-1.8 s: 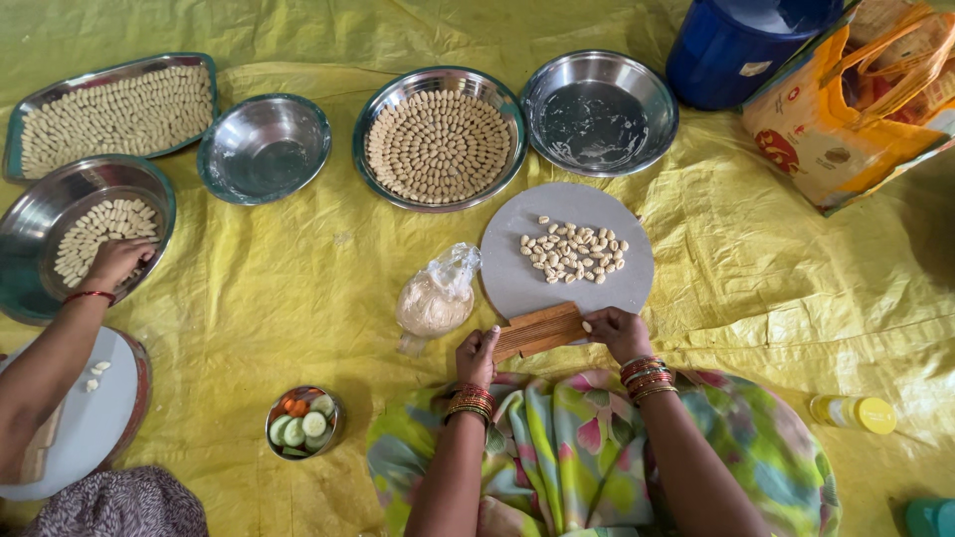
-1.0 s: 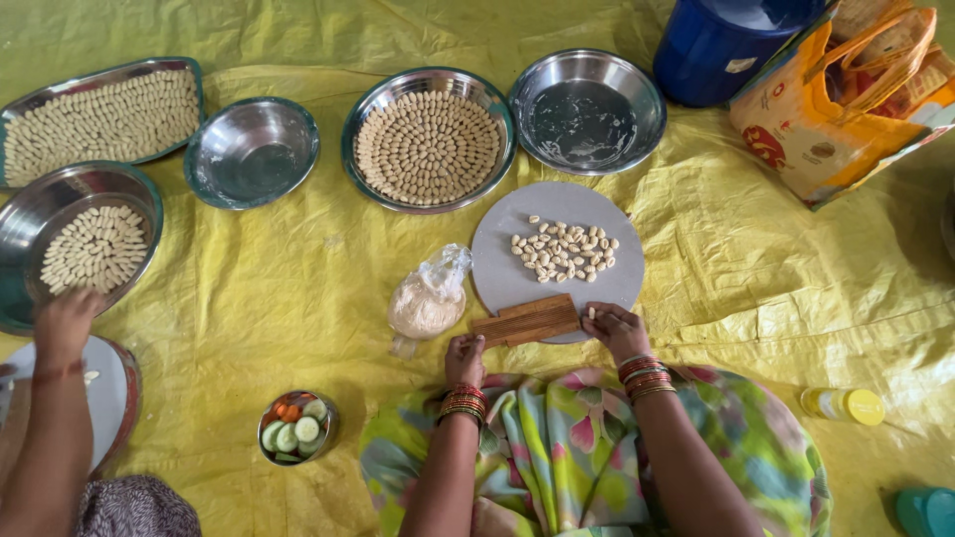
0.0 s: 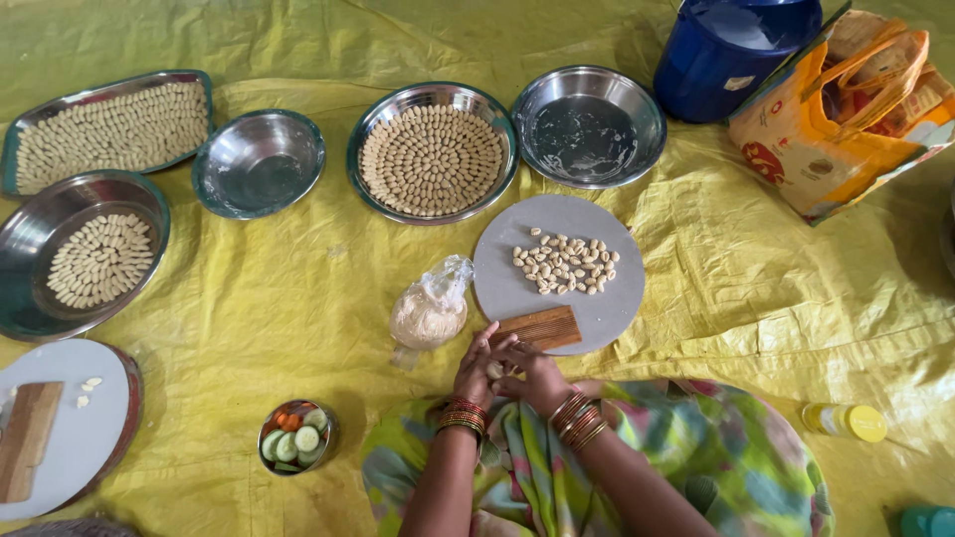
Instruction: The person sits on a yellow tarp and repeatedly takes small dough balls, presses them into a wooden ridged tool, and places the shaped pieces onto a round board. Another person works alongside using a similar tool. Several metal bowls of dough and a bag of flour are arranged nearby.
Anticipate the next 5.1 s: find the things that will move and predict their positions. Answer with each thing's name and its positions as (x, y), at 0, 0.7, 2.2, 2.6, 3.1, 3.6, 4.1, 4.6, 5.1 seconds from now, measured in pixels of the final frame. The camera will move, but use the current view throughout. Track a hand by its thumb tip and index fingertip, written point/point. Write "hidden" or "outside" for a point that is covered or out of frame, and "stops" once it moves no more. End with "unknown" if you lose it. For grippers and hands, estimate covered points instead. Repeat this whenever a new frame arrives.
ridged wooden board: (533, 331) (533, 331) (525, 340) (524, 338) (527, 335) (521, 338) stops
small dough piece: hidden hidden hidden hidden (500, 344) (512, 341) (519, 340) (525, 339) (529, 339)
left hand: (480, 338)/(496, 322) (492, 343)/(509, 348) (500, 340)/(506, 352) (490, 333)/(498, 361) (486, 334)/(494, 353) stops
right hand: (504, 381)/(494, 354) (597, 291)/(594, 276) (565, 321)/(560, 324) (521, 347)/(519, 338) (502, 343)/(504, 338) (514, 341)/(518, 334) (520, 340)/(523, 333) (533, 339)/(531, 334) (534, 338)/(544, 338)

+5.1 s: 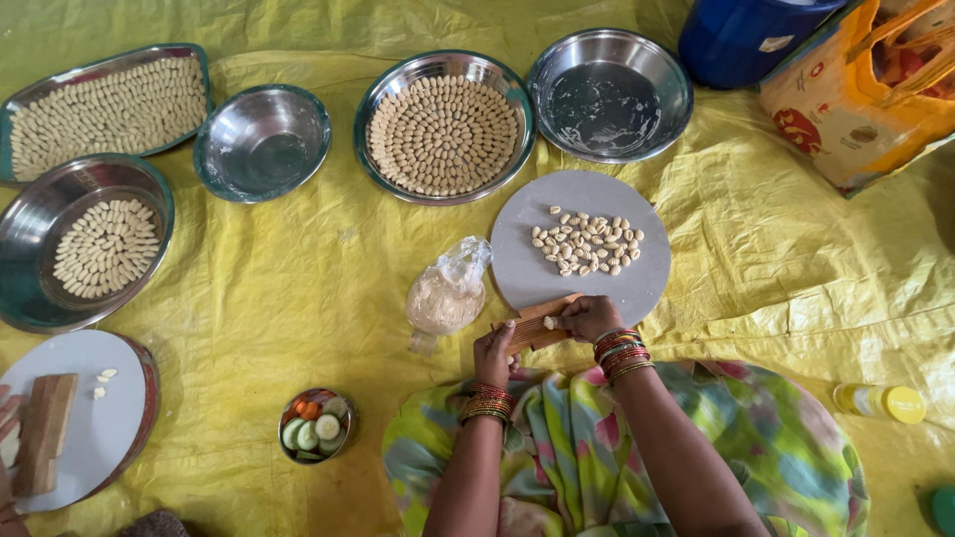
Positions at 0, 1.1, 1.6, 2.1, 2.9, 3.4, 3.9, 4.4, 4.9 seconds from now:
ridged wooden board: (537, 327) (544, 323) (543, 320) (539, 319) (543, 306) stops
lump of dough: hidden hidden hidden hidden (496, 352) (496, 356) (511, 358) (529, 360) (534, 358)
small dough piece: (551, 322) hidden (545, 322) (570, 311) (584, 304) hidden hidden hidden hidden
left hand: (511, 321)/(517, 337) (508, 318)/(517, 337) (503, 313)/(512, 333) (494, 317)/(505, 333) (501, 326)/(505, 332) (499, 330)/(497, 337) (515, 346)/(525, 333) (520, 337)/(540, 348) (532, 348)/(538, 325)
right hand: (555, 321)/(565, 321) (549, 324)/(558, 320) (549, 321)/(553, 309) (582, 309)/(577, 303) (604, 312)/(591, 298) (646, 286)/(648, 267) (534, 361)/(524, 335) (539, 367)/(529, 348) (545, 356)/(538, 346)

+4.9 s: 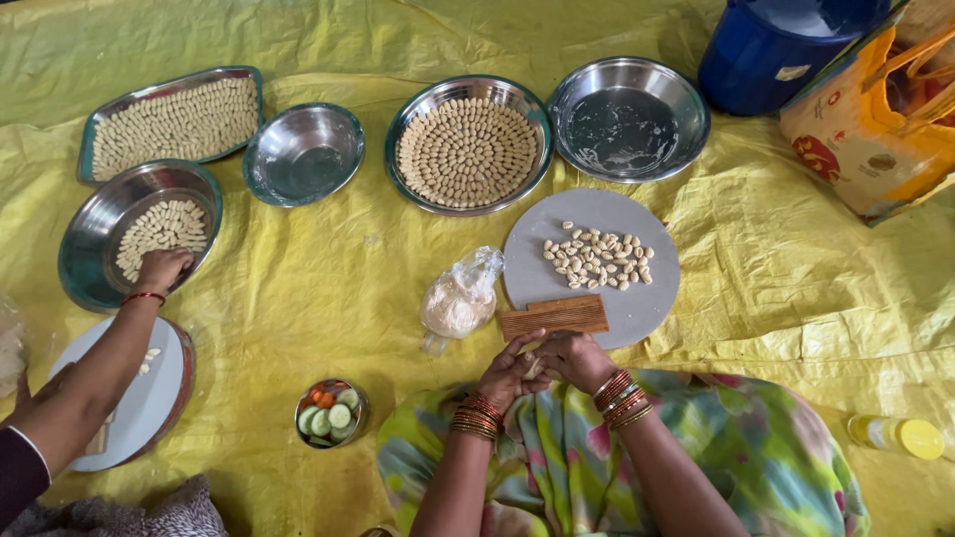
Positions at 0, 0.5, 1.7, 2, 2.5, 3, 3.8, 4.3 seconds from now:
ridged wooden board: (554, 319) (554, 319) (554, 319) (554, 319) (553, 318) (554, 318) (567, 303) (551, 297)
small dough piece: hidden hidden (636, 311) (627, 309) (630, 313) (615, 317) (606, 315) (601, 308)
left hand: (531, 355)/(539, 334) (536, 362)/(535, 341) (503, 342)/(504, 358) (499, 341)/(499, 337) (512, 341)/(507, 337) (522, 342)/(517, 340) (530, 302)/(507, 313) (531, 293)/(530, 312)
right hand: (543, 363)/(536, 353) (551, 361)/(543, 353) (637, 310)/(635, 306) (645, 305)/(626, 310) (633, 311)/(626, 304) (621, 317)/(616, 310) (604, 317)/(603, 306) (602, 307)/(604, 299)

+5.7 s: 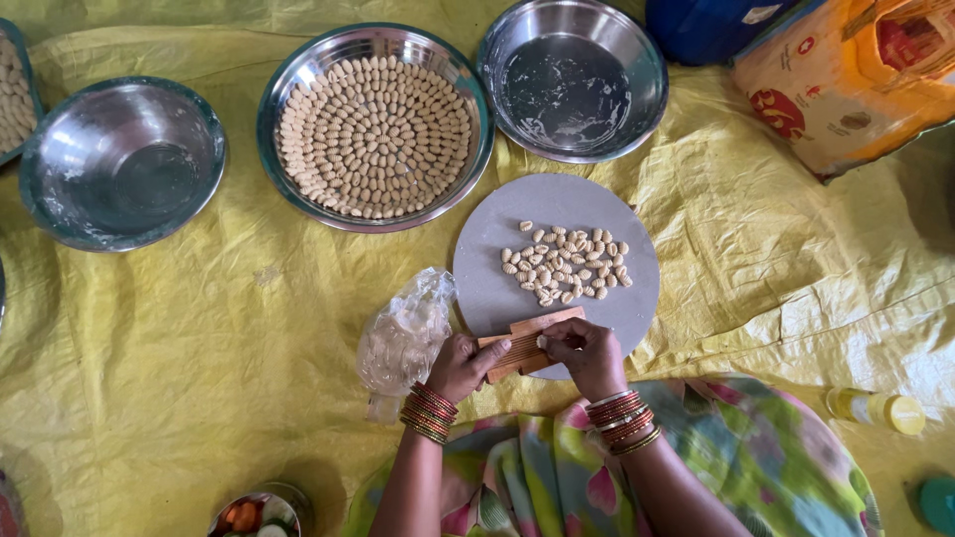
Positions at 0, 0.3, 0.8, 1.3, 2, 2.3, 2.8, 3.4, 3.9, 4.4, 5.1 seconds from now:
small dough piece: (542, 342) (549, 338) (558, 336) (565, 334) (565, 332) (556, 332) (567, 337) (562, 344) (565, 338) (578, 337) (578, 336)
left hand: (506, 342)/(491, 370) (506, 342)/(489, 374) (508, 343)/(504, 363) (508, 345)/(504, 367) (506, 346)/(504, 366) (509, 348)/(505, 367) (506, 345)/(502, 365) (507, 344)/(502, 364) (508, 345)/(509, 358) (500, 342)/(476, 372) (495, 341)/(492, 358)
right hand: (544, 344)/(547, 337) (553, 341)/(554, 333) (564, 335)/(564, 330) (574, 336)/(573, 328) (583, 329)/(577, 325) (558, 335)/(568, 316) (567, 338)/(572, 326) (564, 347)/(572, 338) (567, 341)/(576, 338) (595, 327)/(581, 331) (587, 334)/(577, 318)

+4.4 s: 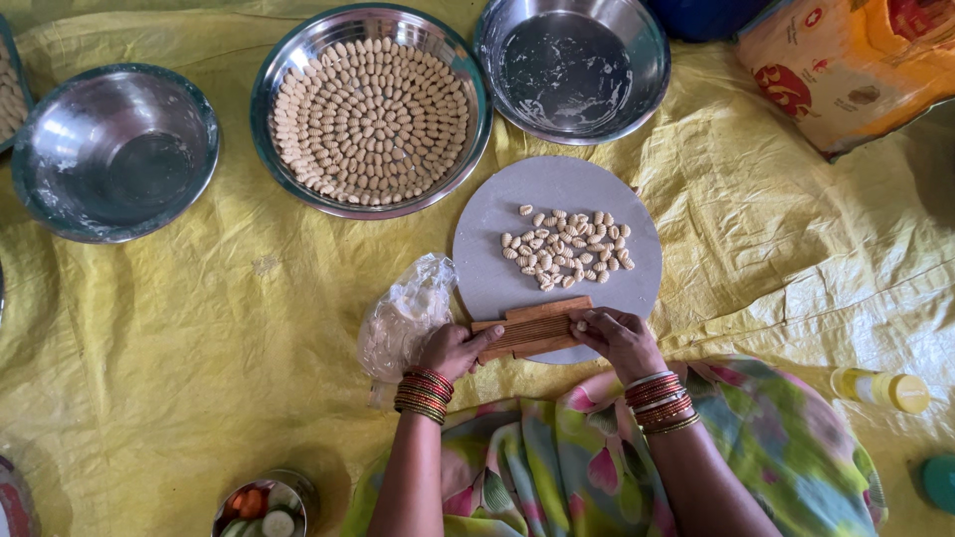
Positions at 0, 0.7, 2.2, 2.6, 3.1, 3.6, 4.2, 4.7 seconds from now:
lump of dough: hidden hidden (495, 358) (492, 346) (490, 333) (487, 319) (483, 325) (475, 309)
left hand: (500, 331)/(477, 362) (496, 330)/(492, 348) (501, 333)/(515, 346) (471, 311)/(490, 302) (477, 306)/(485, 326) (495, 332)/(493, 308) (480, 302)/(481, 331) (463, 303)/(489, 304)
right hand: (596, 315)/(582, 319) (588, 322)/(578, 306) (519, 348)/(509, 336) (563, 313)/(568, 296) (573, 317)/(573, 310) (566, 319)/(565, 305) (576, 312)/(573, 310) (563, 319)/(558, 315)

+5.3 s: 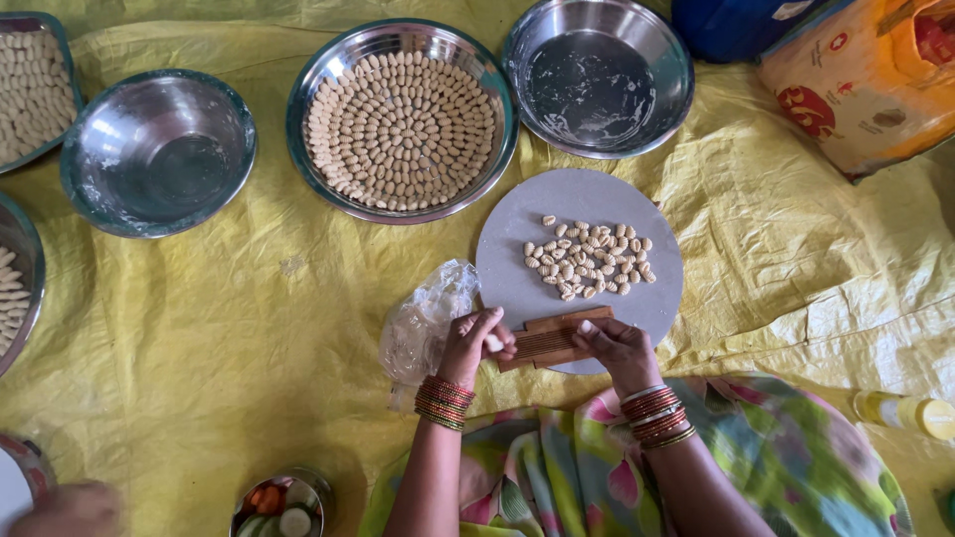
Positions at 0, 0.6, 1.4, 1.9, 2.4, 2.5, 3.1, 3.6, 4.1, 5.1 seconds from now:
ridged wooden board: (552, 340) (549, 342) (529, 346) (528, 346) (531, 347) (531, 347) (534, 346) (541, 339) stops
lump of dough: (492, 340) hidden hidden hidden hidden hidden hidden hidden (483, 328) (522, 365)
small dough piece: (586, 325) (599, 320) (531, 343) (548, 341) (560, 339) (561, 339) (575, 344) (582, 343) (649, 280) (646, 279)
left hand: (495, 310)/(504, 333) (520, 336)/(490, 351) (507, 328)/(501, 351) (507, 329)/(490, 354) (507, 328)/(489, 354) (506, 329)/(491, 354) (500, 325)/(495, 342) (498, 332)/(484, 345) (501, 318)/(502, 326) (524, 351)/(544, 329)
right hand: (587, 330)/(581, 326) (599, 322)/(587, 325) (536, 346)/(537, 336) (555, 342)/(552, 334) (569, 337)/(569, 332) (570, 338)/(571, 334) (594, 340)/(582, 336) (578, 342)/(583, 329) (645, 305)/(649, 291) (540, 369)/(531, 354)

